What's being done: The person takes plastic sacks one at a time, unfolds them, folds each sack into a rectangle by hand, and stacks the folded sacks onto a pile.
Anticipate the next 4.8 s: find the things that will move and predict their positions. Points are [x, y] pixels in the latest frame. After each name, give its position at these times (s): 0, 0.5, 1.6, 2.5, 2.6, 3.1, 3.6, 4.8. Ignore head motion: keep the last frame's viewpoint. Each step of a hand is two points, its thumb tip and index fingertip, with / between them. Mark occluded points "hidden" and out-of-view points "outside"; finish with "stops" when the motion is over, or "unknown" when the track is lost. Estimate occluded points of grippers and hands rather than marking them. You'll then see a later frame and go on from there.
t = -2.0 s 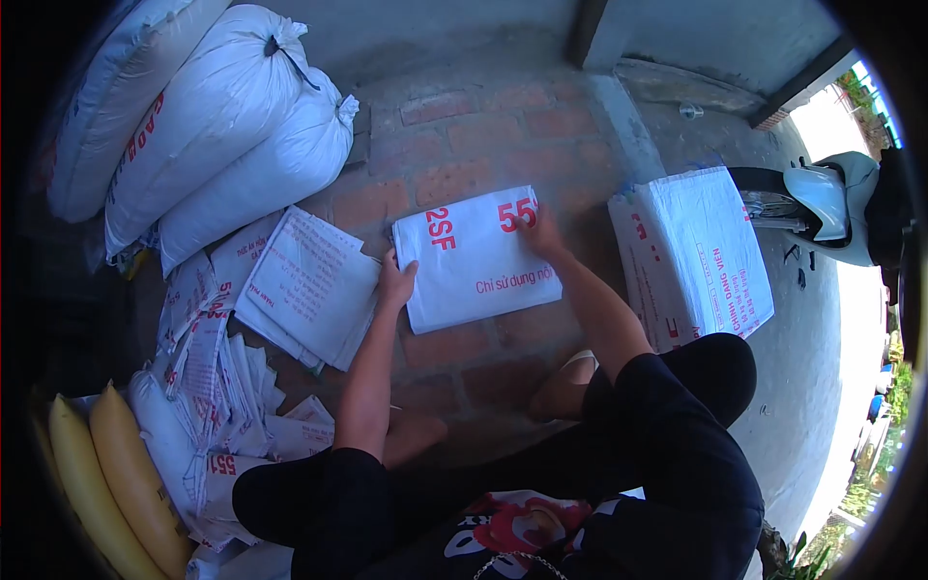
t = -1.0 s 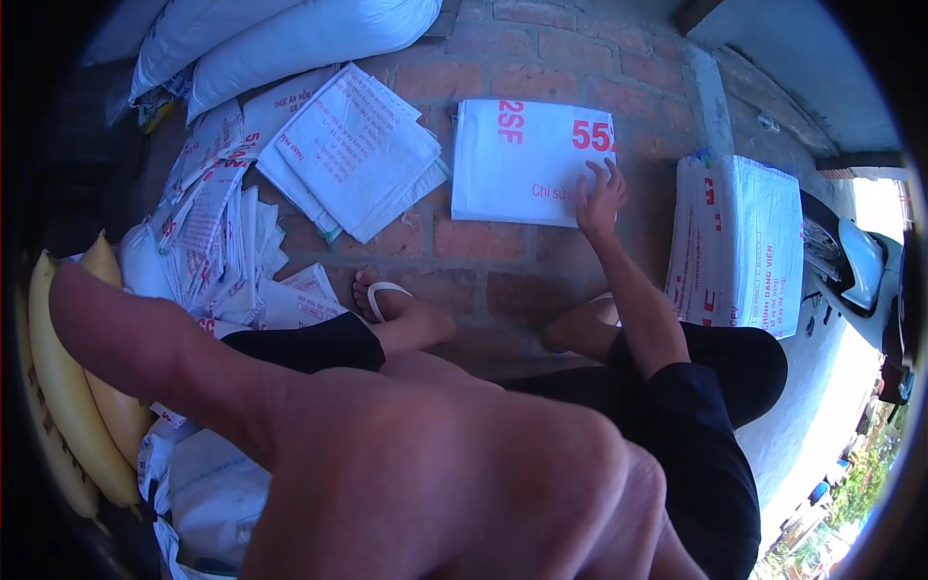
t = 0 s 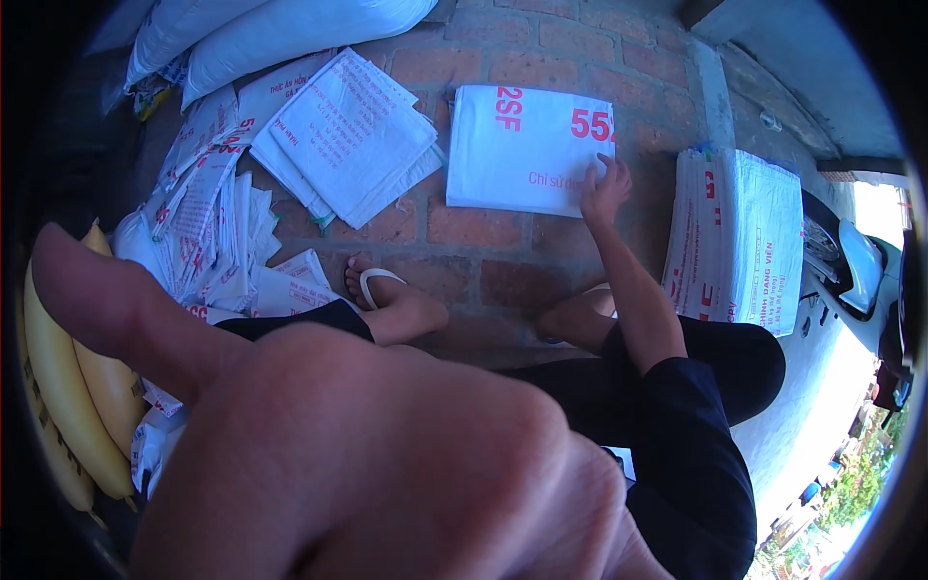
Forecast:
white 552SF plastic sack: [529, 151] [531, 135] [536, 153] [844, 265] [813, 259] [791, 248] [769, 242] [776, 237]
left hand: [156, 405]/[379, 525] [222, 189]/[394, 415] [467, 175]/[438, 168] [808, 161]/[792, 126] [793, 174]/[783, 146] [769, 179]/[770, 159] [755, 216]/[771, 185] [357, 194]/[354, 180]
right hand: [591, 166]/[602, 155] [593, 167]/[605, 158] [585, 174]/[589, 182] [831, 325]/[826, 330] [790, 317]/[788, 332] [786, 280]/[806, 290] [765, 275]/[785, 288] [769, 174]/[794, 175]

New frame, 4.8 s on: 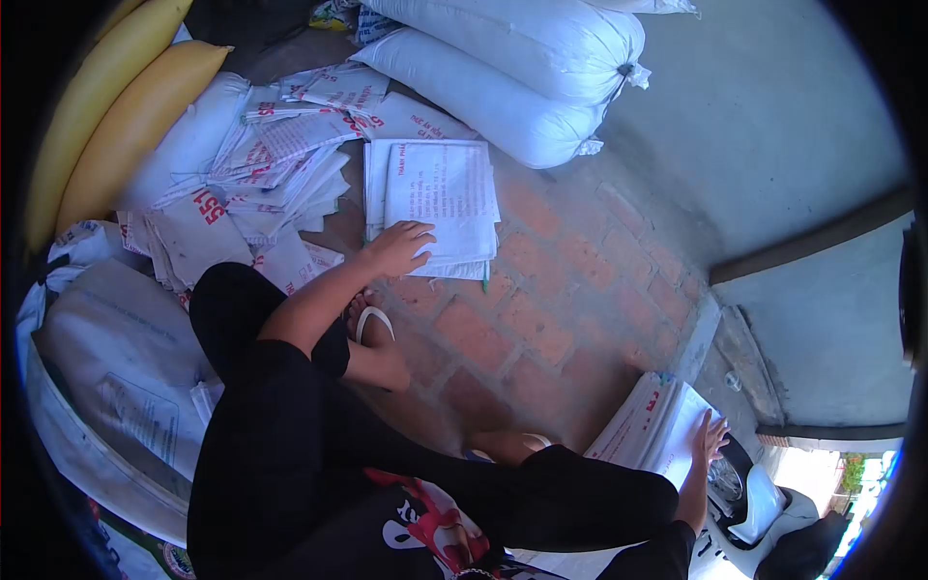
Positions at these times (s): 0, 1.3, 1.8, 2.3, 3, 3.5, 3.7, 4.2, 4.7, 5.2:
white 552F plastic sack: [283, 145] [301, 118] [541, 237] [583, 299] [576, 292] [556, 334] [556, 342] [578, 330] [573, 339] [588, 295]
left hand: [428, 253]/[433, 242] [352, 79]/[347, 72] [496, 61]/[495, 72] [580, 145]/[598, 152] [575, 306]/[564, 297] [569, 312]/[563, 300] [564, 307]/[555, 307] [564, 288]/[560, 299] [571, 306]/[571, 302] [459, 161]/[461, 164]
right hand: [708, 410]/[728, 418] [631, 344]/[632, 328] [584, 332]/[602, 291] [511, 360]/[517, 317] [573, 312]/[557, 308] [576, 313]/[559, 314] [567, 321]/[557, 305] [584, 311]/[573, 308] [585, 315]/[577, 319] [674, 313]/[659, 320]

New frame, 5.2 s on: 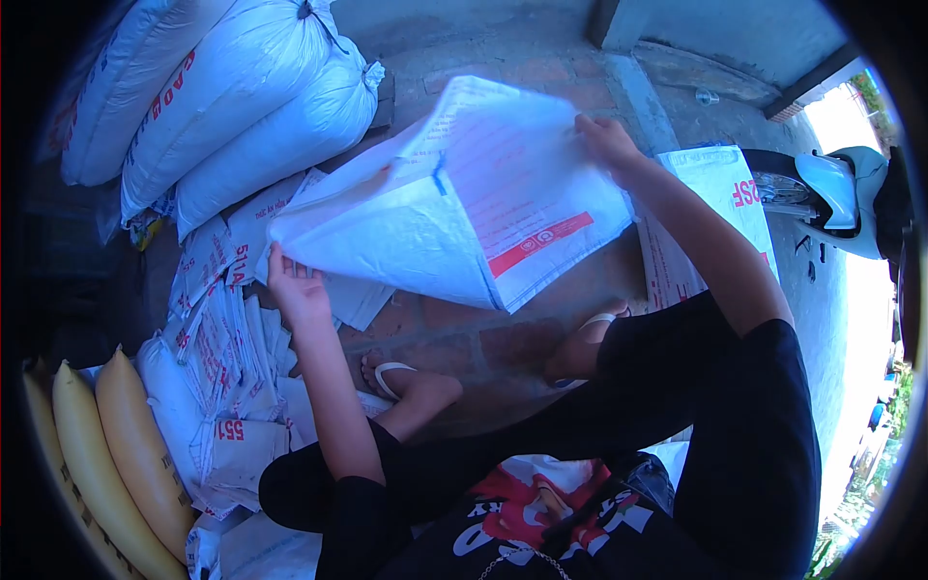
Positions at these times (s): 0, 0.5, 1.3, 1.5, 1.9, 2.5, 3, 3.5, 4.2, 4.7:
white 552F plastic sack: [471, 203] [484, 213] [506, 176] [490, 165] [481, 189] [464, 175] [426, 178] [418, 251] [362, 148] [420, 210]
left hand: [273, 245]/[284, 238] [304, 251]/[291, 248] [494, 246]/[499, 242] [465, 238]/[481, 227] [486, 241]/[494, 230] [246, 205]/[259, 200] [169, 343]/[178, 336] [173, 369]/[179, 373] [147, 318]/[150, 315] [274, 336]/[279, 333]
right hand: [574, 117]/[571, 135] [595, 107]/[589, 115] [515, 217]/[532, 198] [488, 271]/[511, 219] [503, 254]/[510, 221] [679, 62]/[669, 72] [710, 96]/[711, 99] [701, 79]/[707, 74] [714, 38]/[734, 41] [470, 235]/[454, 206]

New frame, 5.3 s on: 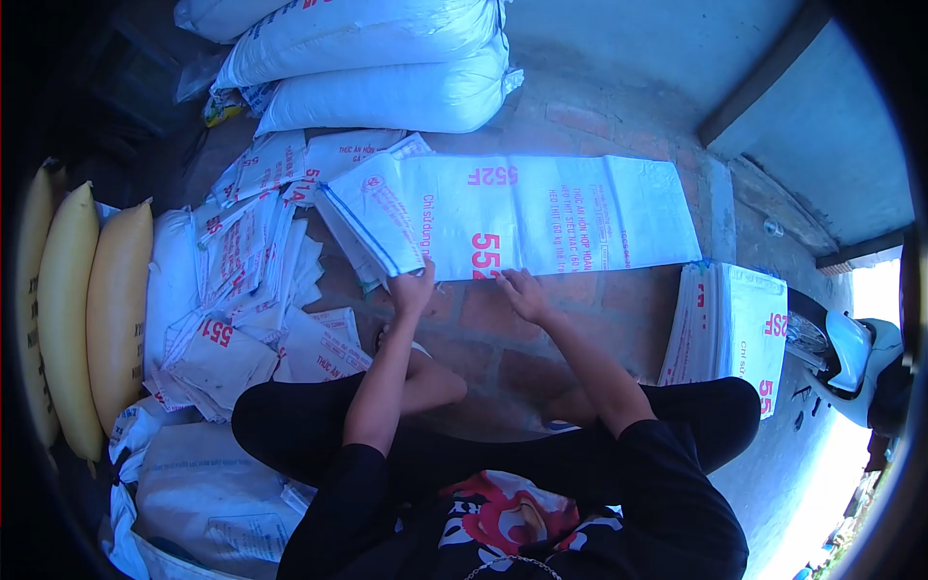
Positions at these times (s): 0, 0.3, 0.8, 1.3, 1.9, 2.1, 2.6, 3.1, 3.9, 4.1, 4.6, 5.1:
white 552F plastic sack: [515, 216] [552, 218] [551, 218] [551, 229] [555, 231] [552, 230] [550, 228] [552, 228] [546, 230] stops
left hand: [426, 261]/[414, 248] [444, 276]/[436, 260] [417, 280]/[415, 282] [415, 302]/[411, 300] [436, 324]/[431, 327] [442, 317]/[428, 308] [448, 279]/[424, 250] [436, 258]/[409, 221] [450, 312]/[427, 282] [459, 328]/[436, 300] [483, 379]/[459, 342] [441, 321]/[431, 315]
right hand: [497, 283]/[504, 267] [500, 267]/[497, 268] [513, 260]/[522, 261] [515, 283]/[526, 283] [536, 290]/[541, 276] [543, 294]/[536, 267] [534, 296]/[529, 270] [532, 299]/[529, 269] [520, 307]/[529, 270] unknown

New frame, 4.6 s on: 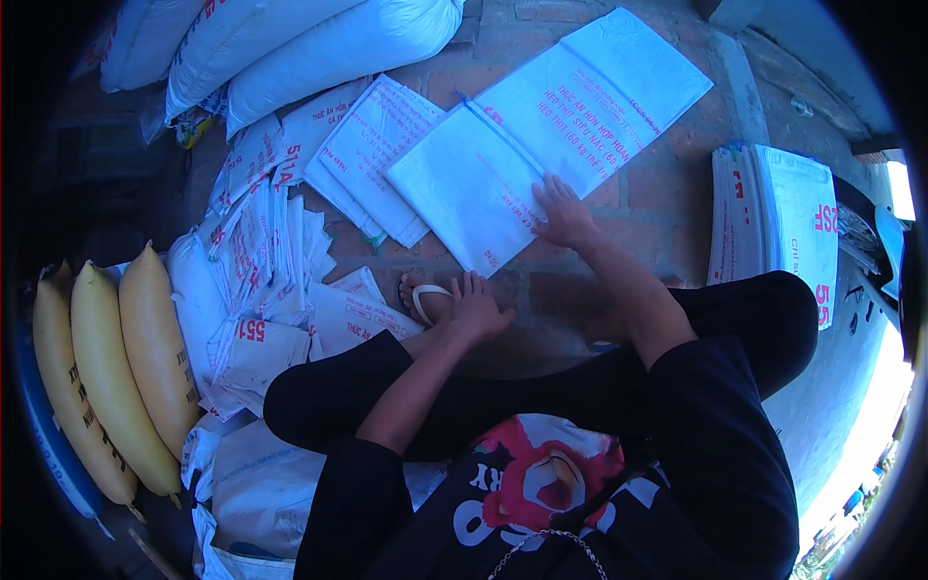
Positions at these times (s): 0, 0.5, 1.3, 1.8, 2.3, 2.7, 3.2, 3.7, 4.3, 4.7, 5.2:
white 552F plastic sack: [545, 138] [545, 139] [543, 133] [573, 133] [578, 135] [583, 135] [551, 151] [568, 152] [558, 169] [548, 177] [544, 179]
left hand: [511, 311]/[479, 276] [456, 257]/[446, 253] [420, 219]/[421, 217] [518, 174]/[503, 154] [527, 227]/[518, 224] [533, 210]/[530, 212] [478, 190]/[478, 181] [566, 207]/[563, 201] [521, 231]/[520, 228] [520, 248]/[512, 245] [520, 176]/[501, 145]
right hand: [538, 227]/[537, 184] [537, 226]/[538, 184] [541, 235]/[537, 195] [525, 235]/[529, 221] [539, 222]/[543, 220] [566, 208]/[569, 219] [568, 229]/[581, 195] [545, 230]/[556, 236] [524, 247]/[529, 251] [574, 225]/[585, 240] [586, 202]/[593, 169]

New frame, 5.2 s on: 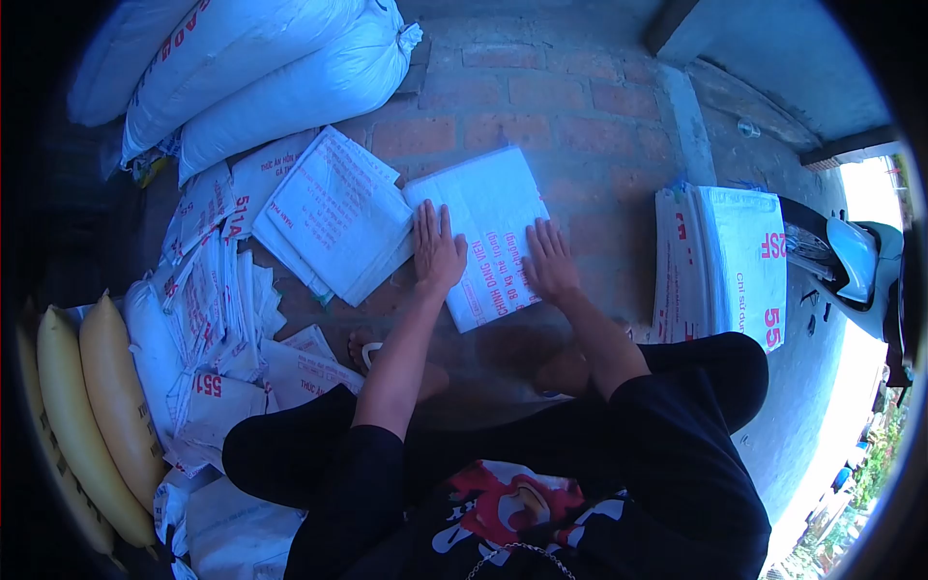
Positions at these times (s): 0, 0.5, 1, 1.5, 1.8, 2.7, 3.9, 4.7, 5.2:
white 552F plastic sack: [486, 235] [484, 238] [485, 232] [492, 236] [502, 227] [859, 211] [731, 266] stops
bundle of folded white sacks: [334, 213] [334, 213] [334, 213] [334, 213] [334, 213] [334, 213] [334, 213] [336, 219] [261, 202]
left hand: [461, 235]/[442, 204] [462, 219]/[440, 186] [492, 287]/[467, 259] [450, 253]/[433, 247] [479, 236]/[473, 222] [555, 259]/[557, 238] [483, 244]/[475, 229] [332, 269]/[297, 286] [202, 237]/[206, 229]
right hand: [527, 257]/[534, 223] [526, 253]/[533, 219] [503, 191]/[507, 160] [539, 220]/[548, 204] [554, 235]/[592, 232] [883, 316]/[871, 286] [785, 330]/[784, 330] [685, 175]/[671, 144] [691, 178]/[681, 157]

